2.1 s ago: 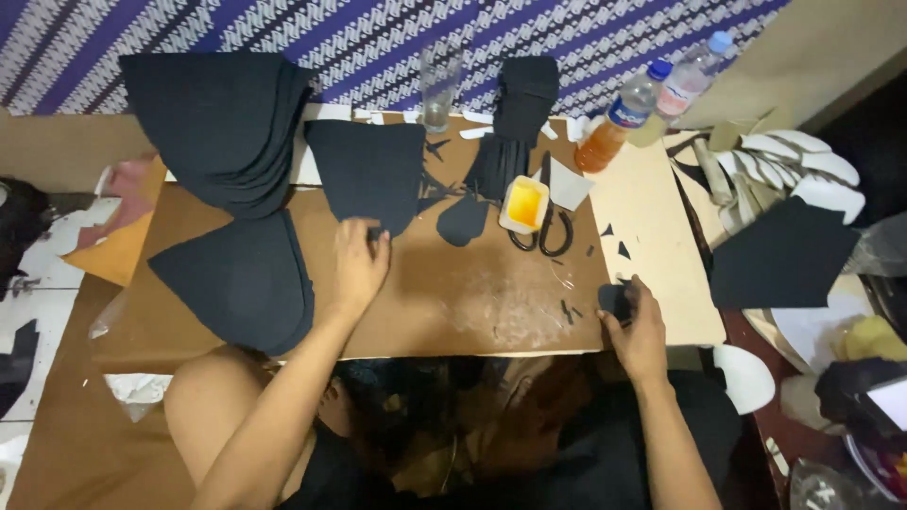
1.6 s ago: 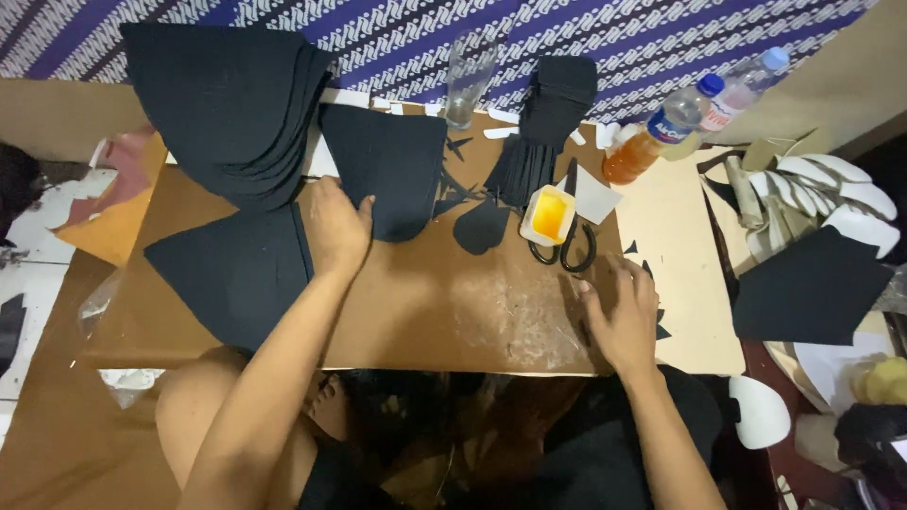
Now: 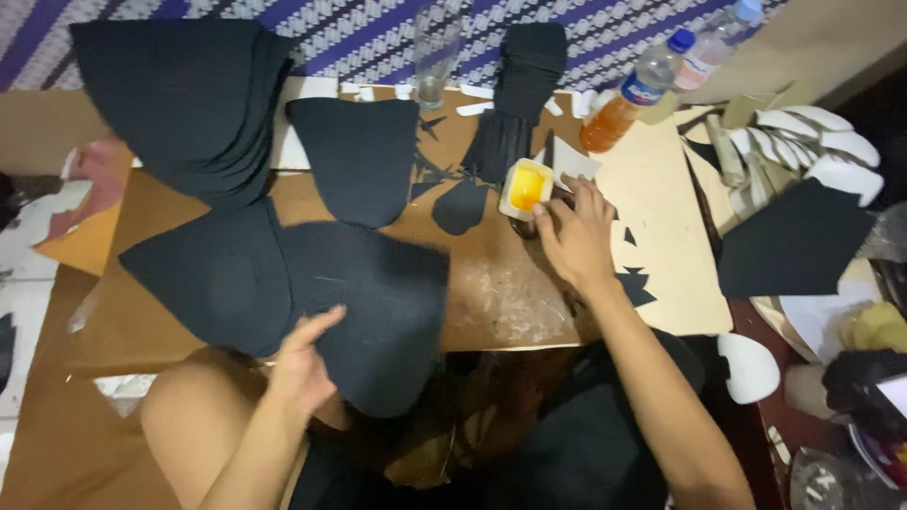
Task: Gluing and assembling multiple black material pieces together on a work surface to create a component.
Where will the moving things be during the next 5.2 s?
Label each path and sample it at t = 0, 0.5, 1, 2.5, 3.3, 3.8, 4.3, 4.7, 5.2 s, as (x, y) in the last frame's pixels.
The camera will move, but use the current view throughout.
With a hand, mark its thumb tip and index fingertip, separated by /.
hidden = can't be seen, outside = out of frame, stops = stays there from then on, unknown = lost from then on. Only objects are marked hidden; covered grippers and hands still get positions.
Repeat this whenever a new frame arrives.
large black rounded fabric panel: (371, 312) (344, 286) (251, 260) (457, 292) stops
left hand: (342, 305)/(323, 302) (307, 301)/(307, 275) (233, 300)/(247, 269) (414, 294)/(420, 271) (424, 322)/(426, 278) stops
right hand: (537, 209)/(548, 212) (528, 221)/(542, 211) (541, 222)/(550, 212) (502, 278)/(518, 244) (461, 303)/(446, 279) (461, 304)/(447, 277) (460, 303)/(447, 278) (460, 302)/(447, 277) (461, 327)/(440, 312)

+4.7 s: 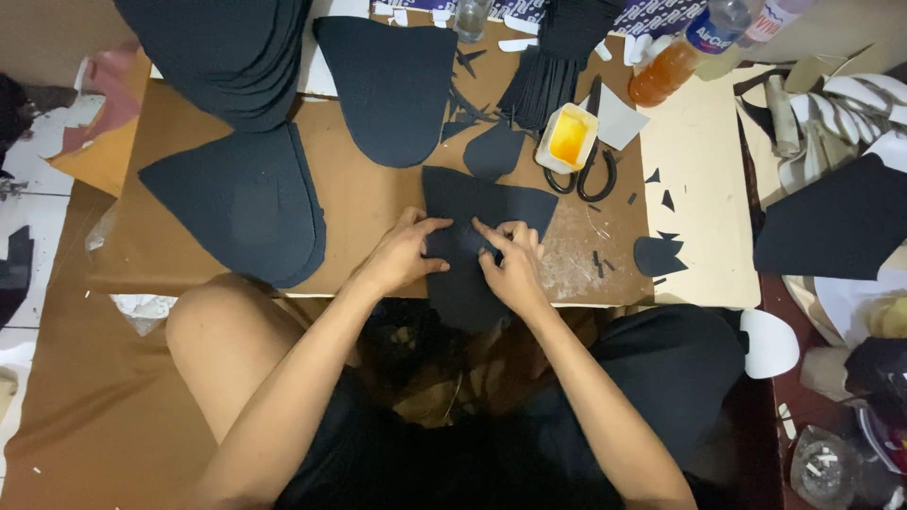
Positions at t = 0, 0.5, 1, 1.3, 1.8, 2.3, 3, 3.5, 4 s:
right hand: (485, 253)/(474, 225) (485, 278)/(465, 260) (515, 257)/(504, 223) (501, 256)/(487, 227) (499, 305)/(486, 275) (495, 270)/(479, 243) (500, 260)/(483, 240) (494, 276)/(477, 256) (523, 273)/(513, 273)

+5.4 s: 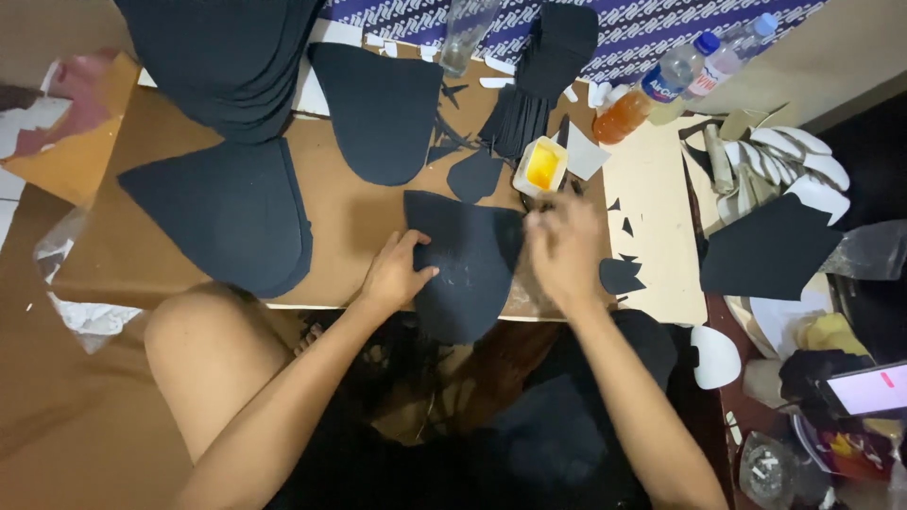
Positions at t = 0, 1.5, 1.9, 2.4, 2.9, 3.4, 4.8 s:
right hand: (531, 214)/(537, 236) (469, 305)/(452, 279) (471, 320)/(456, 291) (482, 293)/(471, 264) (474, 288)/(459, 266) (472, 316)/(454, 295) (480, 276)/(469, 255)

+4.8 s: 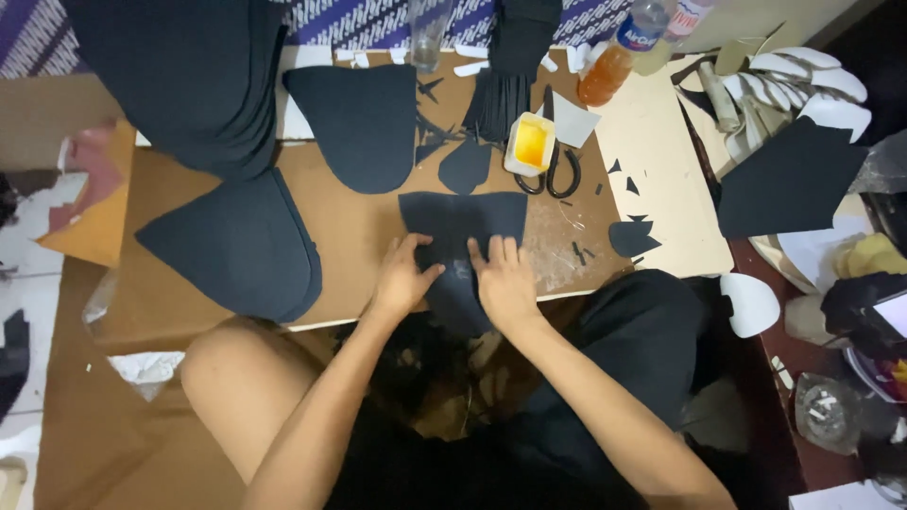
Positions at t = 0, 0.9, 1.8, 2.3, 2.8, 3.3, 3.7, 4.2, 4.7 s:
small black notched patch: (632, 238) (643, 230) (641, 215) (626, 225) (514, 263) (463, 260) (462, 250) stops
left hand: (442, 267)/(430, 239) (440, 264)/(421, 230) (454, 230)/(465, 213) (436, 272)/(409, 258) (429, 252)/(401, 234) (453, 257)/(443, 258) (445, 246)/(439, 250) stops
right hand: (483, 264)/(469, 245) (621, 251)/(629, 217) (657, 209)/(725, 181) (647, 217)/(693, 188) (528, 249)/(537, 203) (477, 257)/(486, 216) (475, 235)/(490, 207) (474, 228)/(493, 215) (475, 230)/(497, 212)

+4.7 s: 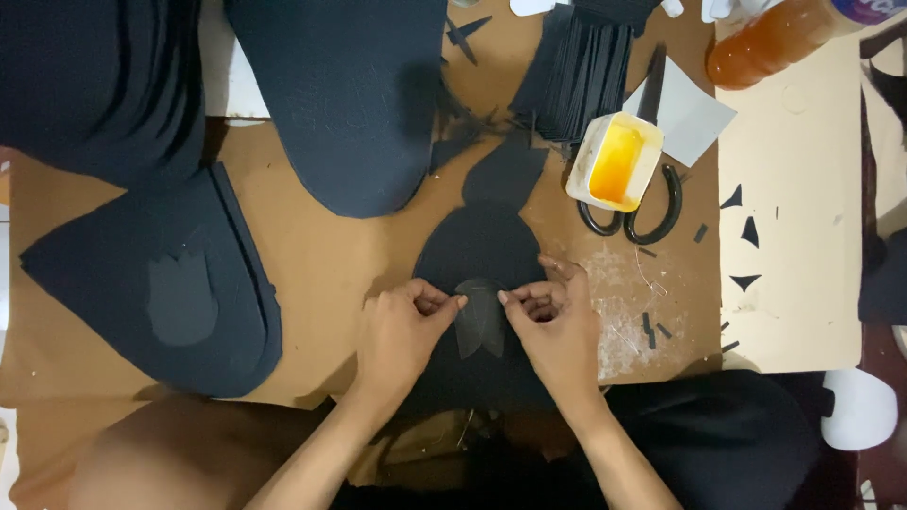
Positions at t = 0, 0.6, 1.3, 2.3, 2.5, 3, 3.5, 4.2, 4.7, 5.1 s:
large black rounded fabric panel: (479, 313) (479, 313) (479, 313) (477, 313) (479, 314) (476, 320) (478, 320) (479, 330) (479, 335) (464, 351)
small black notched patch: (480, 319) (479, 318) (479, 320) (481, 313) (481, 314) (479, 313) (479, 311) (468, 304) (475, 298) (474, 300)
left hand: (458, 302)/(446, 305) (461, 302)/(448, 305) (464, 301)/(441, 304) (463, 334)/(463, 293) (460, 324)/(471, 292) (462, 311)/(474, 292) (474, 326)/(474, 289) (464, 364)/(466, 299) (471, 390)/(468, 342) (397, 385)/(391, 352)
right hand: (504, 296)/(542, 267) (506, 300)/(545, 268) (510, 303)/(550, 271) (503, 315)/(528, 276) (508, 310)/(529, 276) (505, 315)/(524, 266) (492, 330)/(513, 268) (468, 357)/(490, 305) (453, 413)/(490, 336) (602, 375)/(616, 309)

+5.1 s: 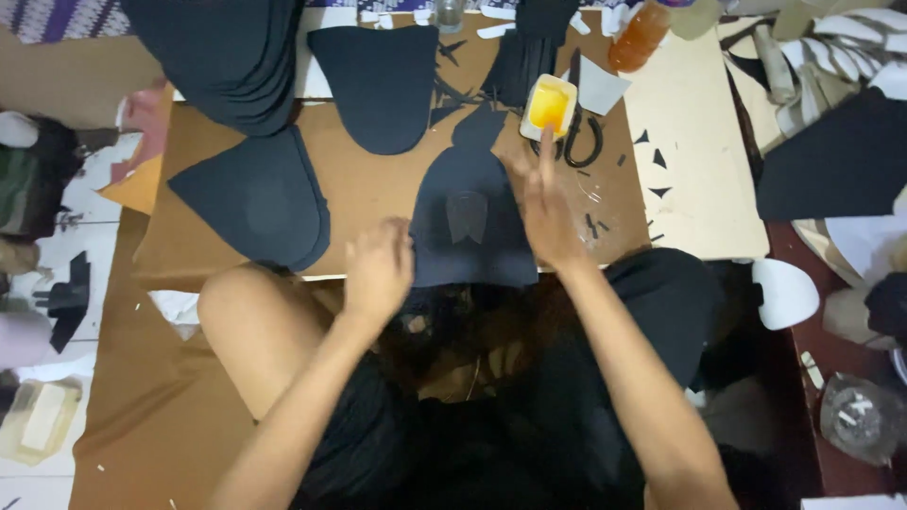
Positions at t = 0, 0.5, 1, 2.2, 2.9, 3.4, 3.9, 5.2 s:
large black rounded fabric panel: (469, 224) (469, 224) (469, 224) (454, 208) (455, 214) (447, 216) (463, 215) (467, 276)
small black notched patch: (466, 217) (466, 217) (466, 217) (466, 217) (466, 217) (466, 217) (468, 213) (470, 279)
left hand: (409, 240)/(405, 226) (352, 186)/(365, 175) (334, 171)/(342, 164) (340, 176)/(346, 170) (336, 177)/(341, 166) (407, 187)/(391, 180) (469, 175)/(445, 166) (456, 228)/(434, 232)
right hand: (528, 176)/(532, 137) (403, 104)/(459, 7) (402, 145)/(437, 73) (415, 195)/(445, 140) (397, 183)/(426, 121) (442, 203)/(473, 149) (521, 194)/(564, 159) (505, 253)/(517, 207)

